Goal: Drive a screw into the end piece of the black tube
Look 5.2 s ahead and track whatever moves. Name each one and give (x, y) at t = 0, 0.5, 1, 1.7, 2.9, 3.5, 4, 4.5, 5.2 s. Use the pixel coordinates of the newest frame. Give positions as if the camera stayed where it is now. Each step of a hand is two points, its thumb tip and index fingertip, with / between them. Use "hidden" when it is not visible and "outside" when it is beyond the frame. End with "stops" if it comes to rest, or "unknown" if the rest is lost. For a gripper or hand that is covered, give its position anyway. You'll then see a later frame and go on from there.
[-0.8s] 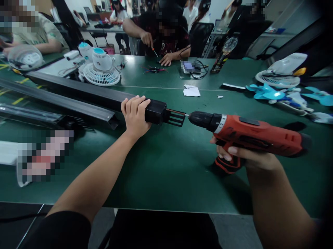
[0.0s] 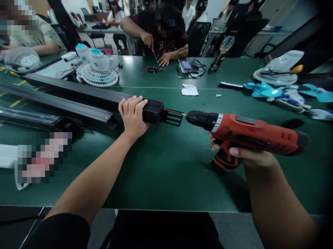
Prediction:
right hand: (228, 150)/(216, 133) (229, 154)/(213, 134) (231, 149)/(212, 133) (229, 155)/(213, 132) (228, 154)/(213, 144) (227, 153)/(213, 145) stops

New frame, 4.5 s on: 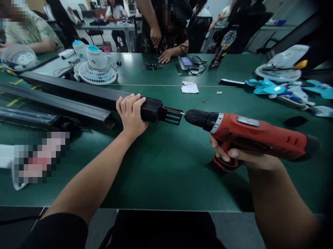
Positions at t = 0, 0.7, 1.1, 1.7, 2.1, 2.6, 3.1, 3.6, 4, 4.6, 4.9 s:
right hand: (226, 153)/(212, 145) (225, 154)/(211, 145) (223, 153)/(213, 147) (222, 154)/(213, 147) (221, 152)/(212, 145) (224, 153)/(210, 144) (222, 153)/(211, 145) (224, 155)/(208, 140) (221, 152)/(212, 145) (225, 157)/(210, 138) (226, 157)/(212, 145)

